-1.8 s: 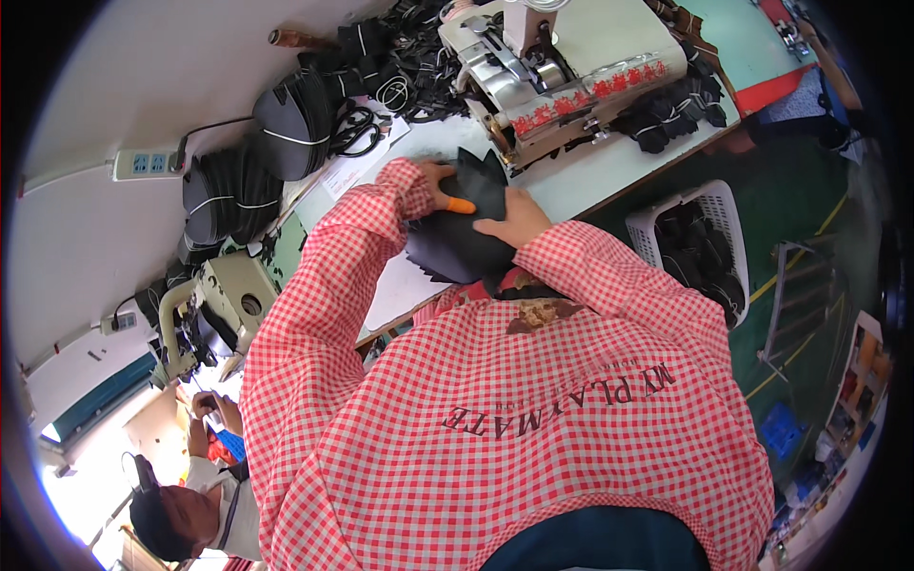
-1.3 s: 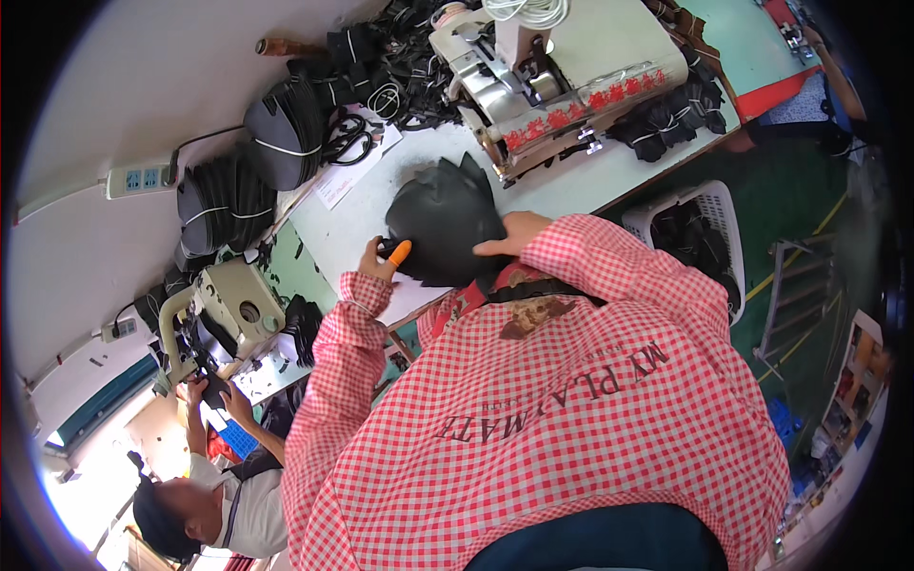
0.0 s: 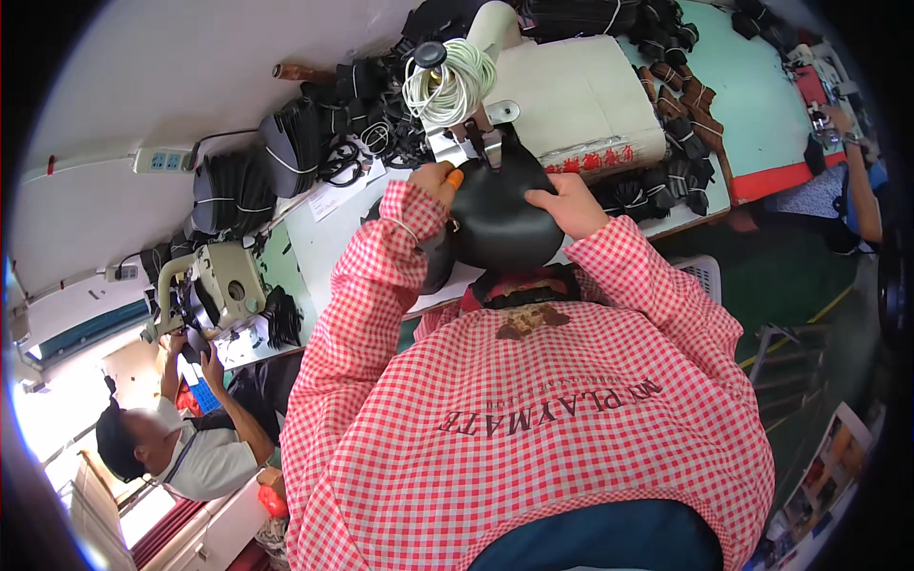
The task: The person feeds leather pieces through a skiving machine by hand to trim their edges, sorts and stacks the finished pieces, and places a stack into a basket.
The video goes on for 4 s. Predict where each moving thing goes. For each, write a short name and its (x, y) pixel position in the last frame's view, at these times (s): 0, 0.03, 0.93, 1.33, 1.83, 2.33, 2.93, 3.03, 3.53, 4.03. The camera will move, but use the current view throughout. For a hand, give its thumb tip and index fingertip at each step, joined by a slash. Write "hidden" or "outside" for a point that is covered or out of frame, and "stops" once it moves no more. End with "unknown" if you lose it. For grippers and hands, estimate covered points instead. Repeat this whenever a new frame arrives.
black leather piece: (501, 204) (501, 204) (604, 111) (604, 111) (604, 111) hidden hidden hidden hidden hidden
black leather piece: hidden hidden (487, 229) (499, 210) (613, 82) (602, 87) (602, 87) (602, 87) hidden hidden
black leather piece: hidden hidden hidden hidden hidden (504, 230) (601, 121) (642, 51) (607, 105) (607, 105)
left hand: (459, 173)/(455, 175) (460, 169)/(457, 170) (471, 204)/(471, 197) (459, 170)/(452, 170) (391, 219)/(378, 200) (457, 199)/(460, 198) (390, 193)/(371, 176) (393, 223)/(380, 204) (458, 196)/(465, 187) (470, 164)/(468, 162)
right hand: (530, 198)/(523, 196) (530, 198)/(522, 197) (531, 247)/(514, 220) (519, 185)/(518, 180) (635, 129)/(631, 99) (525, 199)/(519, 198) (624, 145)/(613, 122) (660, 114)/(661, 80) (537, 214)/(519, 191) (531, 212)/(525, 213)

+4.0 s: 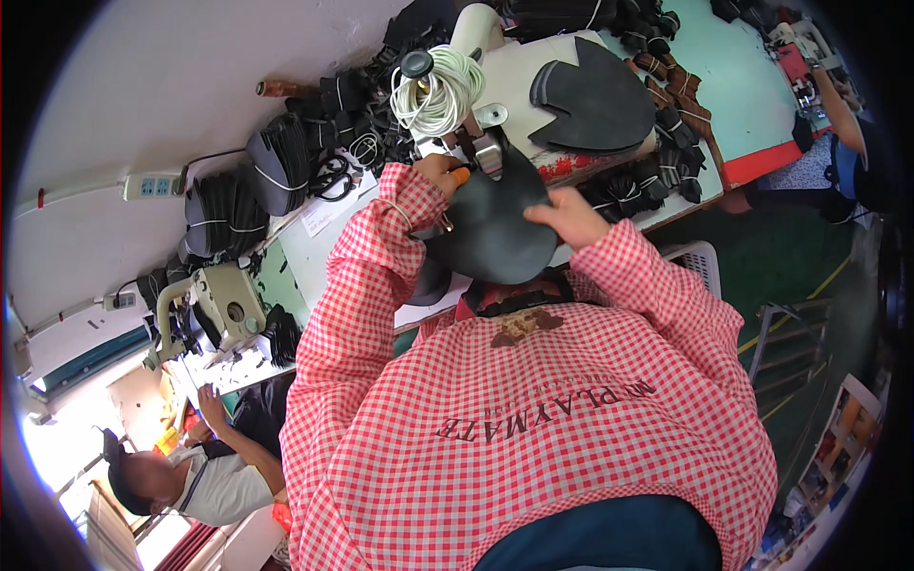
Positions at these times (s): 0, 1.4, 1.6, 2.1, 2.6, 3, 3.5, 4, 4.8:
black leather piece: hidden (419, 267) (494, 221) (500, 215) (600, 106) (600, 106) hidden hidden hidden
black leather piece: hidden hidden hidden hidden (413, 258) (493, 218) (605, 105) (611, 109) hidden
black leather piece: hidden hidden hidden hidden hidden hidden hidden (499, 222) (617, 106)
left hand: (462, 169)/(459, 168) (411, 245)/(410, 234) (452, 207)/(459, 203) (461, 175)/(462, 179) (390, 242)/(382, 224) (441, 186)/(438, 172) (384, 217)/(374, 200) (452, 201)/(455, 207) (390, 215)/(377, 201)
right hand: (526, 213)/(521, 215) (529, 244)/(516, 203) (528, 245)/(510, 219) (511, 251)/(500, 253) (568, 194)/(563, 149) (514, 203)/(508, 198) (636, 132)/(628, 101) (523, 221)/(512, 210) (605, 167)/(600, 138)

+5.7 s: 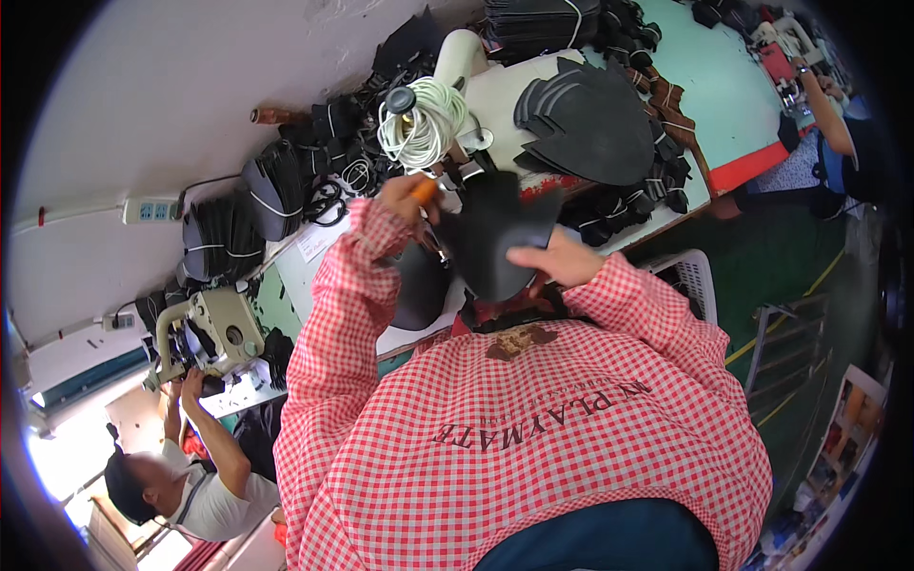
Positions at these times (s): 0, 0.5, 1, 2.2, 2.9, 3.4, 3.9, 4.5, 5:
black leather piece: (496, 233) (592, 125) (592, 125) hidden hidden hidden hidden hidden hidden
black leather piece: hidden (402, 281) (476, 249) (598, 128) (598, 128) hidden hidden hidden hidden
black leather piece: hidden hidden hidden (407, 286) (488, 239) (598, 127) (598, 127) hidden hidden
black leather piece: hidden hidden hidden hidden hidden (402, 276) (482, 238) (608, 128) (608, 128)
black leather piece: hidden hidden hidden hidden hidden hidden hidden (407, 272) (500, 254)
left hand: (431, 188)/(439, 201) (383, 261)/(377, 256) (440, 222)/(444, 223) (396, 264)/(389, 248) (446, 197)/(449, 209) (387, 261)/(378, 248) (442, 194)/(439, 188) (379, 246)/(363, 238) (455, 232)/(457, 230)
right hand: (516, 249)/(509, 241) (518, 264)/(505, 231) (513, 264)/(502, 247) (532, 256)/(518, 214) (508, 263)/(501, 266) (541, 240)/(530, 198) (504, 218)/(500, 217) (578, 199)/(575, 168) (518, 245)/(499, 226)

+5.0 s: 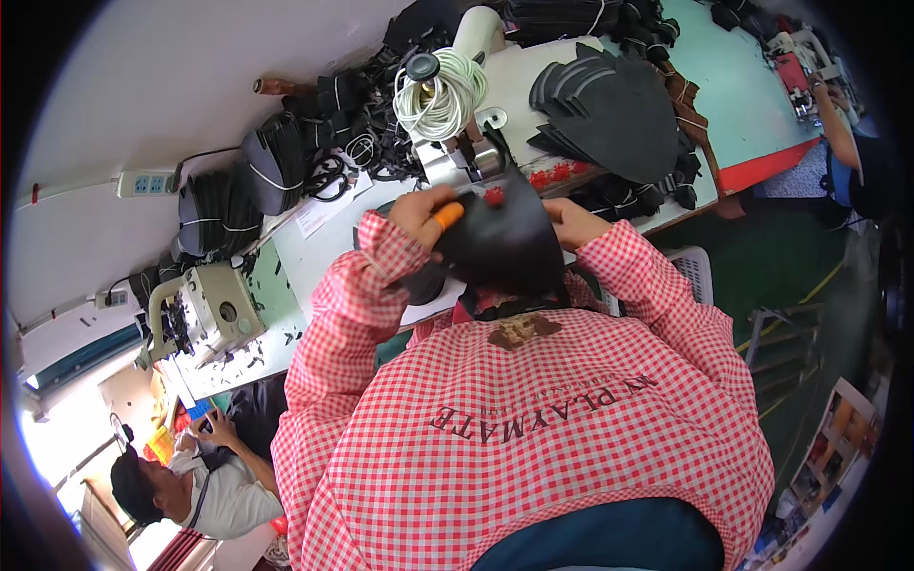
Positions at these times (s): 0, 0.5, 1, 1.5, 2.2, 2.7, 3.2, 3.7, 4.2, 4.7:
black leather piece: (504, 238) (499, 228) (494, 222) (621, 121) (621, 121) hidden hidden hidden hidden hidden
black leather piece: hidden hidden hidden (409, 273) (487, 224) (642, 89) (632, 114) (627, 118) hidden hidden
black leather piece: hidden hidden hidden hidden hidden hidden (408, 258) (490, 220) (654, 107) (626, 119)
left hand: (460, 214)/(462, 213) (451, 195)/(453, 185) (438, 169)/(439, 171) (396, 249)/(390, 239) (440, 186)/(438, 182) (393, 222)/(383, 205) (387, 231)/(368, 213) (439, 191)/(436, 186) (392, 204)/(383, 194) (459, 266)/(468, 258)
right hand: (523, 231)/(504, 211) (513, 217)/(505, 217) (505, 257)/(494, 254) (548, 244)/(539, 199) (506, 200)/(504, 195) (669, 134)/(667, 107) (590, 163)/(595, 125) (515, 209)/(508, 205) (641, 152)/(636, 122) (529, 271)/(510, 215)

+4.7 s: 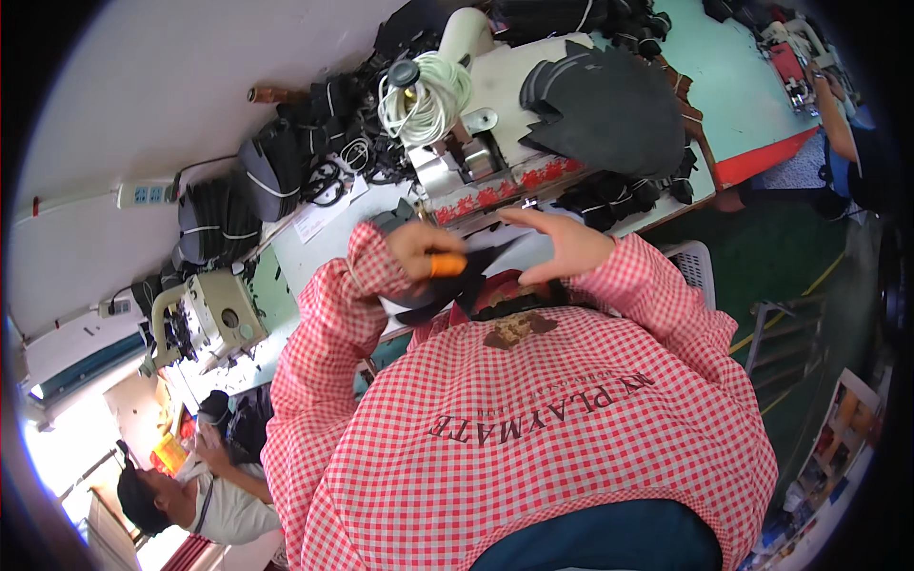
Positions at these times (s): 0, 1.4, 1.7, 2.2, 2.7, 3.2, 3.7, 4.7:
black leather piece: (457, 278) (613, 112) (613, 112) hidden hidden hidden hidden hidden
black leather piece: hidden (491, 226) (487, 224) (623, 111) (623, 111) hidden hidden hidden
black leather piece: hidden hidden hidden (405, 257) (488, 218) (637, 101) (627, 114) hidden
black leather piece: hidden hidden hidden hidden hidden hidden (453, 284) (622, 113)
left hand: (455, 266)/(465, 259) (450, 218)/(455, 212) (460, 171)/(453, 172) (382, 239)/(364, 219) (438, 202)/(438, 201) (372, 206)/(359, 201) (450, 266)/(460, 258) (385, 240)/(372, 224)
right hand: (526, 270)/(505, 214) (519, 229)/(506, 210) (522, 213)/(512, 215) (630, 161)/(622, 130) (508, 208)/(501, 203) (633, 156)/(624, 135) (521, 258)/(505, 215) (586, 192)/(578, 155)

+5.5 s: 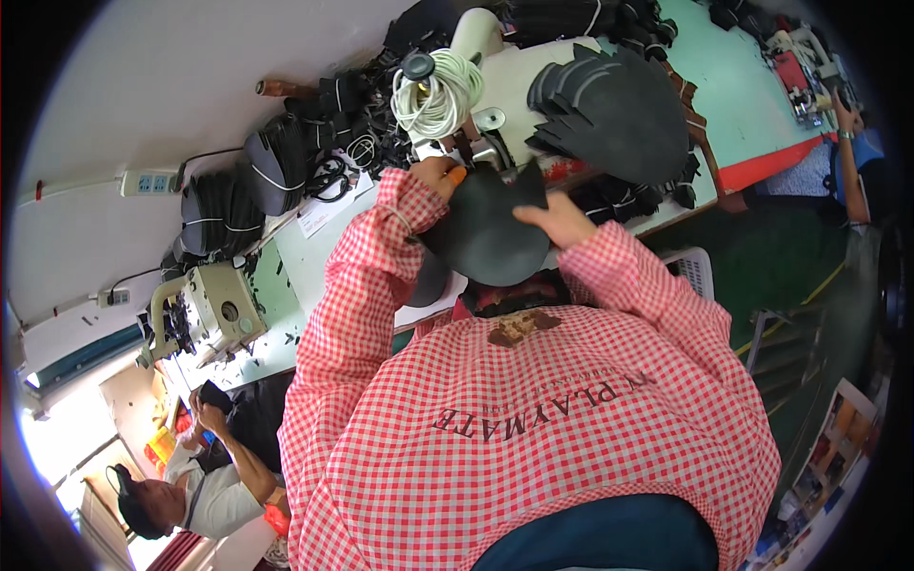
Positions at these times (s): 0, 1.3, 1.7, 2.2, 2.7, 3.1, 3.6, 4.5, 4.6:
black leather piece: (488, 226) (628, 117) hidden hidden hidden hidden hidden hidden hidden
black leather piece: hidden (493, 223) (633, 104) (626, 120) (626, 120) (626, 120) hidden hidden hidden
black leather piece: hidden hidden (407, 258) (475, 271) (490, 224) (649, 76) (630, 122) hidden hidden
black leather piece: hidden hidden hidden hidden hidden (427, 275) (477, 281) (657, 120) (636, 112)
left hand: (458, 169)/(457, 171) (461, 164)/(457, 161) (380, 245)/(361, 232) (470, 275)/(476, 259) (458, 168)/(454, 160) (402, 249)/(383, 239) (452, 288)/(449, 284) (397, 222)/(383, 210) (400, 240)/(387, 221)
right hand: (517, 212)/(508, 211) (521, 218)/(515, 223) (668, 146)/(662, 105) (529, 261)/(510, 226) (518, 216)/(512, 218) (674, 145)/(678, 106) (522, 275)/(501, 229) (679, 149)/(680, 114) (653, 166)/(646, 131)

